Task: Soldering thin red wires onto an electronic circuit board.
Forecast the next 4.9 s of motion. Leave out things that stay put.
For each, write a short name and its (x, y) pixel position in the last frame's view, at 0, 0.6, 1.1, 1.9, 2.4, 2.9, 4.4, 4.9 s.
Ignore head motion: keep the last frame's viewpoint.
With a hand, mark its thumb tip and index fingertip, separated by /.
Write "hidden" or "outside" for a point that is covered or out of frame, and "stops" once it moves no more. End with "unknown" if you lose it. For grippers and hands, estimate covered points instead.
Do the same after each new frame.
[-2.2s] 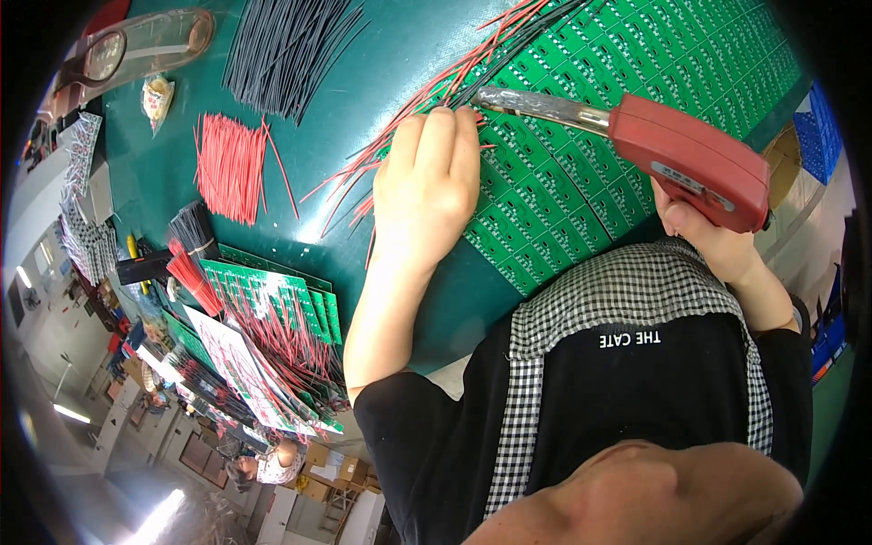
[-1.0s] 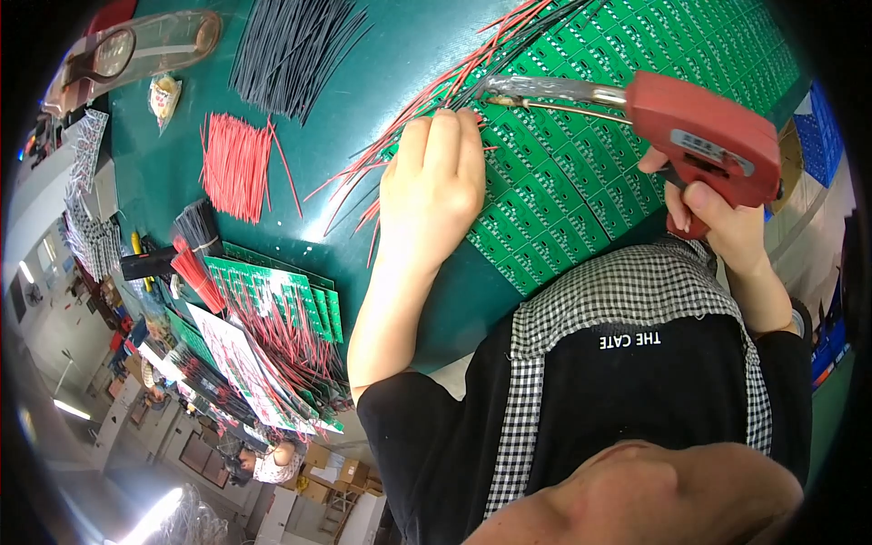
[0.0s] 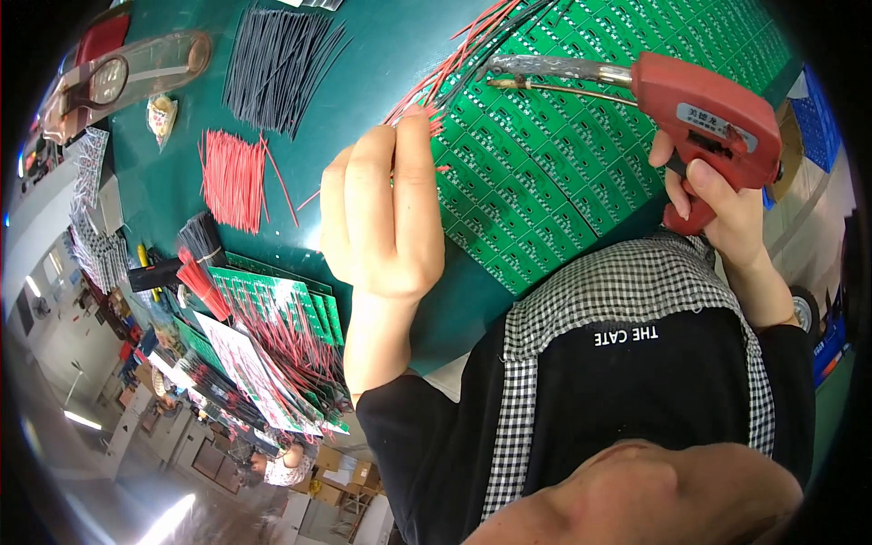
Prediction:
red soldering gun: (691, 117) (671, 127) (664, 143) (690, 125) (681, 127) (679, 131) (697, 129) (707, 117)
small bunch of thin red wires: (433, 123) (474, 114) (471, 115) (487, 107) (492, 103) hidden (505, 96) (503, 94)
left hand: (420, 147)/(416, 110) (454, 132)/(453, 102) (454, 130)/(450, 101) (462, 126)/(465, 89) (467, 115)/(469, 86) (469, 114)/(469, 87) (477, 111)/(479, 72) (482, 101)/(486, 67)
right hand: (697, 164)/(667, 98) (671, 176)/(646, 115) (647, 202)/(642, 155) (686, 173)/(665, 115) (675, 176)/(657, 130) (677, 180)/(658, 123) (690, 173)/(669, 119) (708, 165)/(684, 101)

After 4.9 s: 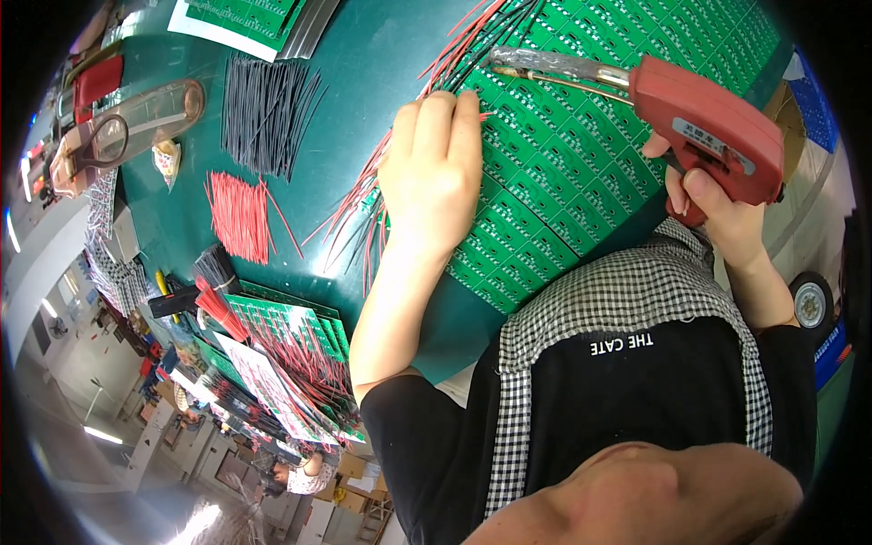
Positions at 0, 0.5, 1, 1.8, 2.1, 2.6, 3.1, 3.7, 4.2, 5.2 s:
red soldering gun: (692, 123) (681, 132) (694, 132) (739, 135) (744, 135) (739, 137) (746, 134) (756, 137) (703, 171) (688, 152)
small bunch of thin red wires: (484, 117) (491, 108) hidden hidden (360, 176) (355, 156) (260, 237) (446, 225) (656, 233) (632, 238)
right hand: (693, 175)/(669, 106) (675, 182)/(659, 129) (688, 185)/(668, 122) (735, 180)/(720, 115) (740, 179)/(726, 120) (732, 179)/(721, 122) (737, 173)/(726, 114) (744, 180)/(735, 114) (655, 245)/(663, 174) (674, 211)/(697, 105)

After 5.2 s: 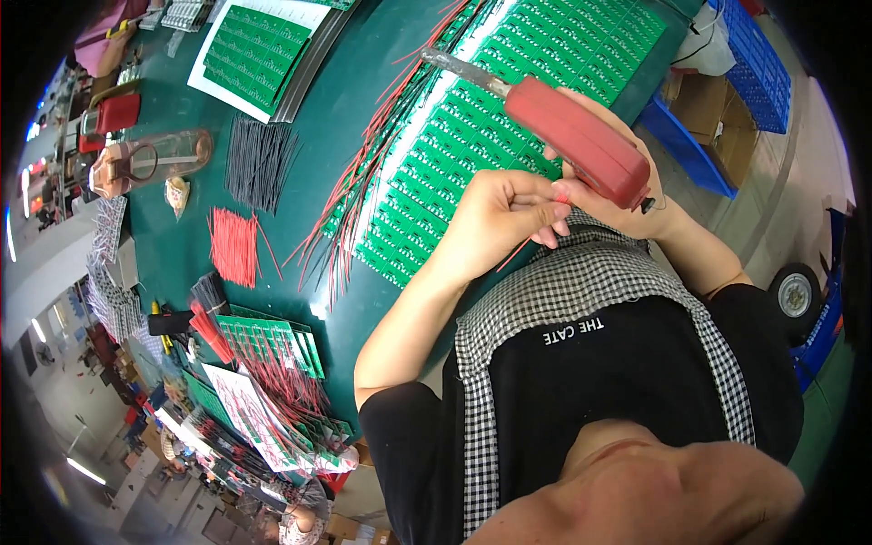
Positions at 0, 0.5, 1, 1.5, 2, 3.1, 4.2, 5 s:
red soldering gun: (567, 134) (597, 151) (604, 147) (600, 142) (601, 160) (641, 149) (608, 154) (603, 154)
small bunch of thin red wires: (542, 218) (512, 207) (427, 148) hidden hidden hidden hidden hidden
left hand: (561, 201)/(566, 201) (521, 183)/(532, 178) (415, 163)/(414, 142) (422, 161)/(423, 137) (425, 164)/(423, 139) (442, 150)/(441, 126) (433, 152)/(437, 124) (433, 152)/(434, 123)
right hand: (571, 186)/(563, 95) (607, 188)/(597, 115) (609, 194)/(583, 145) (594, 192)/(577, 158) (592, 214)/(574, 174) (623, 205)/(601, 159) (597, 198)/(591, 178) (596, 207)/(585, 166)

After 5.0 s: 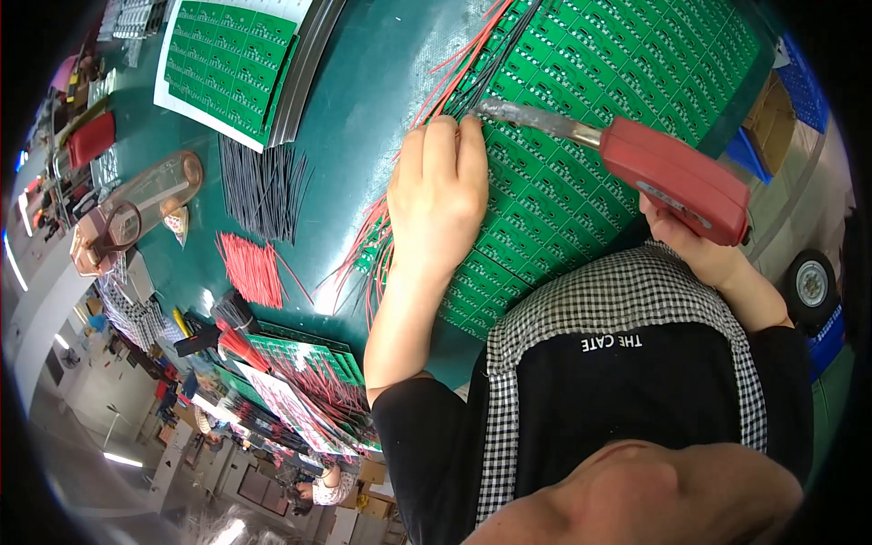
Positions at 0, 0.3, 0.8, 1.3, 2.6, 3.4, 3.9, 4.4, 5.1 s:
red soldering gun: (662, 170) (686, 159) (664, 167) (690, 156) (704, 145) (673, 142) (664, 171) (692, 169) (695, 164)
left hand: (466, 153)/(466, 119) (465, 154)/(466, 121) (465, 153)/(465, 121) (464, 152)/(462, 121) (468, 133)/(475, 97) (457, 146)/(463, 116) (464, 158)/(467, 135) (463, 163)/(466, 137) (482, 150)/(483, 121)
right hand: (649, 230)/(642, 181) (673, 222)/(661, 153) (656, 223)/(635, 159) (678, 215)/(666, 150) (690, 200)/(677, 140) (666, 199)/(651, 148) (650, 225)/(644, 184) (674, 223)/(659, 167) (681, 215)/(668, 158)

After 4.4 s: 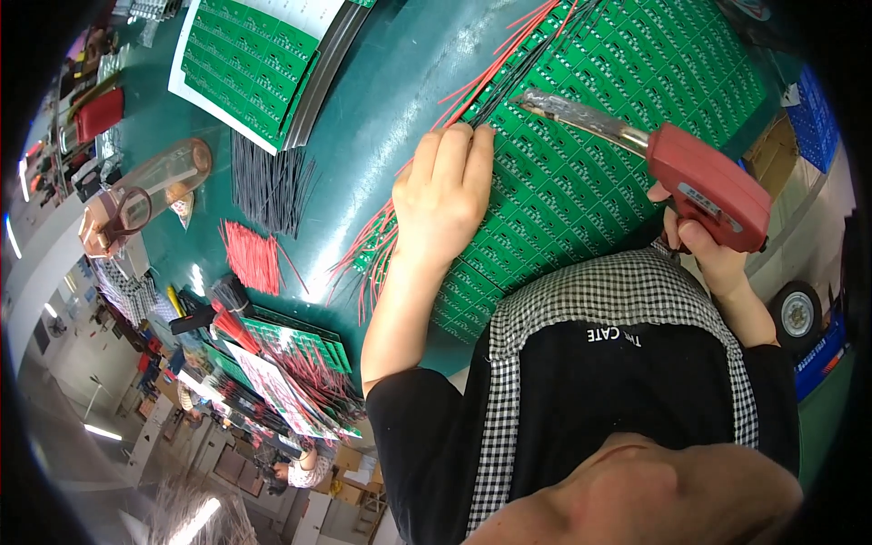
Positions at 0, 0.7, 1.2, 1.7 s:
left hand: (475, 153)/(481, 128) (495, 143)/(500, 114) (491, 144)/(497, 115) (490, 149)/(494, 117)

